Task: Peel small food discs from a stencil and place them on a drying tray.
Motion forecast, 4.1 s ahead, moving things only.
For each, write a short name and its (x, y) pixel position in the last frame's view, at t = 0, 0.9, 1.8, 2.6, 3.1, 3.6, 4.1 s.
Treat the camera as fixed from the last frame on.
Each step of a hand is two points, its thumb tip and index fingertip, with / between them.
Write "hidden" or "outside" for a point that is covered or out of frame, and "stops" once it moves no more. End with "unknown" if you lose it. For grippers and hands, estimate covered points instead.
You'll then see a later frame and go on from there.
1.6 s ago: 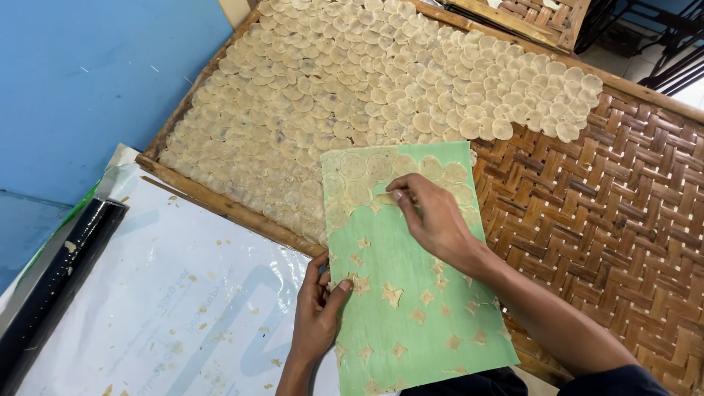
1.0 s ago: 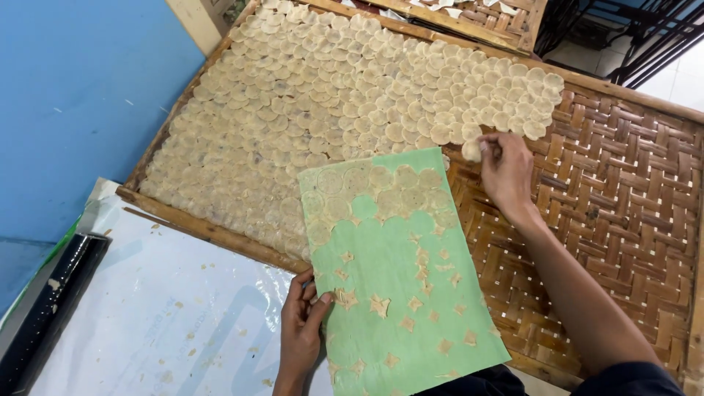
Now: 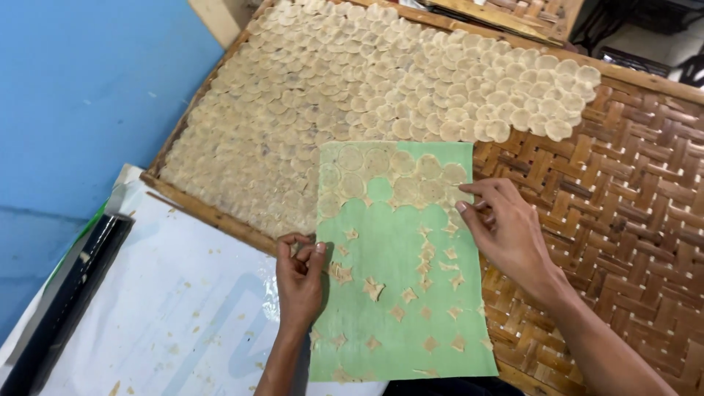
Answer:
small beige food disc: (458, 197) (472, 200) (505, 161) hidden hidden hidden hidden
small beige food disc: (453, 173) (453, 173) (453, 173) (453, 173) (470, 175) (478, 173) hidden
left hand: (321, 248)/(310, 241) (328, 249)/(330, 226) (327, 255)/(325, 229) stops
right hand: (461, 210)/(463, 191) (481, 196)/(484, 192) (517, 157)/(521, 154) (467, 175)/(466, 166) (469, 176)/(473, 163) (483, 175)/(485, 166) (489, 197)/(472, 176)

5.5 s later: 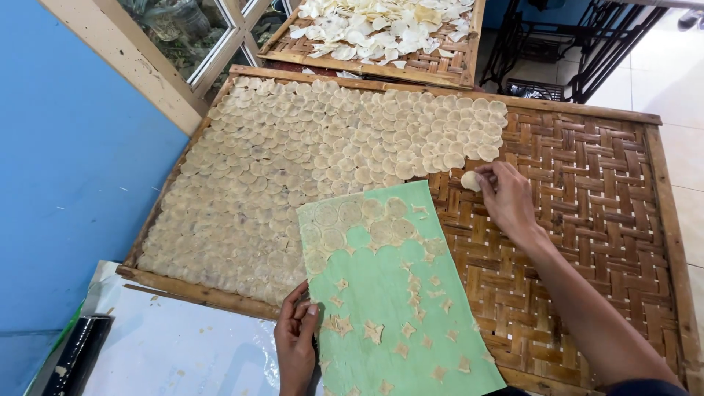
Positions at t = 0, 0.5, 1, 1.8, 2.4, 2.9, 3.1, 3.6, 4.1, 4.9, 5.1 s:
small beige food disc: (471, 180) (467, 164) hidden hidden hidden hidden hidden hidden hidden hidden hidden
small beige food disc: (382, 232) (382, 232) (382, 232) (382, 232) (382, 232) (382, 232) (382, 232) (382, 232) (385, 241) (416, 232) (452, 212)
right hand: (479, 179)/(481, 174) (463, 172)/(464, 156) (380, 237)/(377, 218) (378, 240)/(373, 227) (379, 250)/(374, 236) (389, 247)/(378, 230) (399, 240)/(387, 225) (393, 238)/(391, 223) (392, 243)/(393, 235) (428, 229)/(422, 220) (461, 208)/(458, 203)

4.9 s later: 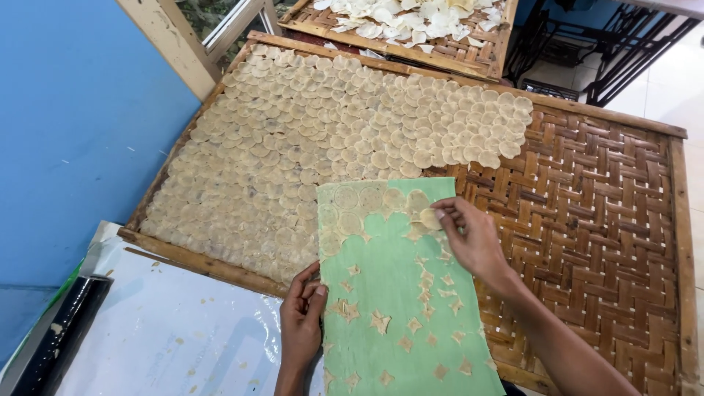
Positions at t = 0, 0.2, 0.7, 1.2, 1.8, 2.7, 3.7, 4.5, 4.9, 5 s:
small beige food disc: (430, 218) (468, 201) (510, 156) hidden hidden hidden hidden hidden hidden hidden
small beige food disc: (417, 201) (417, 201) (417, 201) (417, 201) (422, 196) (492, 188) (432, 186) hidden hidden hidden
small beige food disc: hidden (437, 214) (437, 214) (437, 214) (437, 214) (437, 214) (437, 214) (437, 214) (437, 214) (372, 263)
left hand: (325, 291)/(320, 263) (324, 290)/(320, 263) (324, 290)/(319, 264) (326, 289)/(322, 262) (324, 289)/(319, 262) (326, 287)/(321, 261) (277, 318)/(275, 288) (291, 291)/(291, 275) (302, 307)/(308, 276) (303, 308)/(310, 278)
right hand: (441, 217)/(435, 207) (474, 199)/(472, 193) (505, 157)/(507, 152) (438, 205)/(430, 188) (428, 197)/(428, 189) (499, 191)/(503, 184) (433, 183)/(430, 178) (402, 236)/(397, 227) (407, 248)/(403, 230) (404, 244)/(404, 234)

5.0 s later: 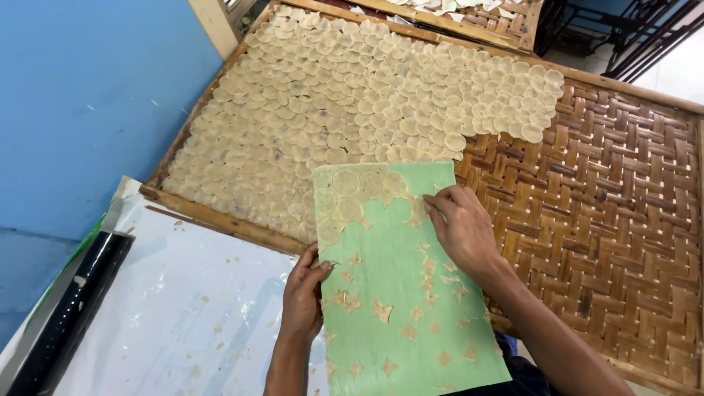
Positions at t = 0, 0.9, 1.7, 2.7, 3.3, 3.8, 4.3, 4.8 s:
small beige food disc: (422, 207) (460, 205) (483, 128) hidden hidden hidden hidden hidden
small beige food disc: (394, 184) (394, 184) (394, 184) (394, 184) (392, 183) (380, 211) (360, 246) (357, 248)
left hand: (329, 268)/(334, 241) (330, 270)/(332, 241) (331, 271)/(333, 242) (332, 271)/(333, 241) (332, 271)/(333, 242) (335, 272)/(302, 221) (346, 266)/(344, 253) (352, 269)/(347, 265)
right hand: (429, 208)/(428, 199) (449, 215)/(430, 190) (475, 135)/(476, 125) (408, 181)/(408, 164) (400, 186)/(406, 169) (392, 217)/(392, 212) (369, 250)/(369, 244) (366, 255)/(365, 247)

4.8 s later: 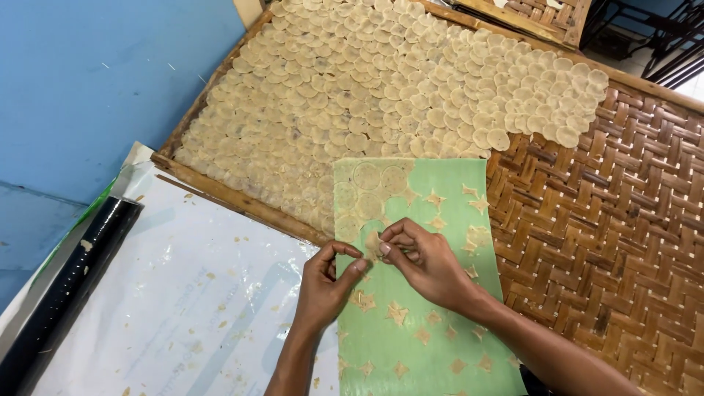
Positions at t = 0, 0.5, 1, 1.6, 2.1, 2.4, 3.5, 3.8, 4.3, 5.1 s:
small beige food disc: (374, 245) (377, 240) (431, 199) (527, 140) hidden hidden hidden hidden hidden hidden
small beige food disc: (394, 179) (394, 179) (394, 179) (394, 179) (394, 179) (394, 179) (394, 179) (394, 179) (399, 184) (410, 194)
left hand: (366, 265)/(360, 260) (366, 266)/(360, 265) (360, 271)/(360, 255) (356, 267)/(360, 244) (354, 267)/(329, 210) (352, 266)/(329, 212) stops
right hand: (382, 253)/(382, 244) (385, 251)/(386, 244) (448, 208)/(444, 197) (520, 141)/(527, 128) (415, 192)/(409, 179) (398, 189)/(395, 174) (390, 181)/(395, 179) (394, 180)/(396, 164) (397, 176)/(398, 170) (408, 197)/(406, 184)

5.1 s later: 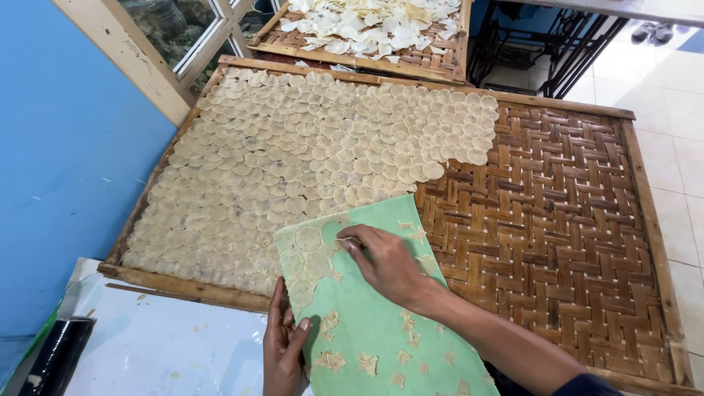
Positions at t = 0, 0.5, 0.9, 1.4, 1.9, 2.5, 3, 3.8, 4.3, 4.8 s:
small beige food disc: (345, 242) (406, 237) (414, 251) (409, 253) (406, 251) (446, 239) (474, 209) (449, 167) hidden hidden
left hand: (307, 325)/(284, 280) (305, 325)/(284, 282) (308, 326)/(288, 285) (308, 327)/(288, 285) (307, 325)/(289, 285) (297, 325)/(280, 290) (298, 330)/(287, 298) (298, 329)/(288, 299) (309, 327)/(304, 294) (310, 329)/(304, 294)
right hand: (345, 245)/(340, 234) (409, 239)/(404, 226) (418, 252)/(412, 244) (412, 256)/(407, 247) (410, 253)/(406, 245) (449, 242)/(446, 230) (479, 212)/(474, 206) (448, 171)/(449, 158) (389, 257)/(382, 244) (327, 276)/(323, 263)

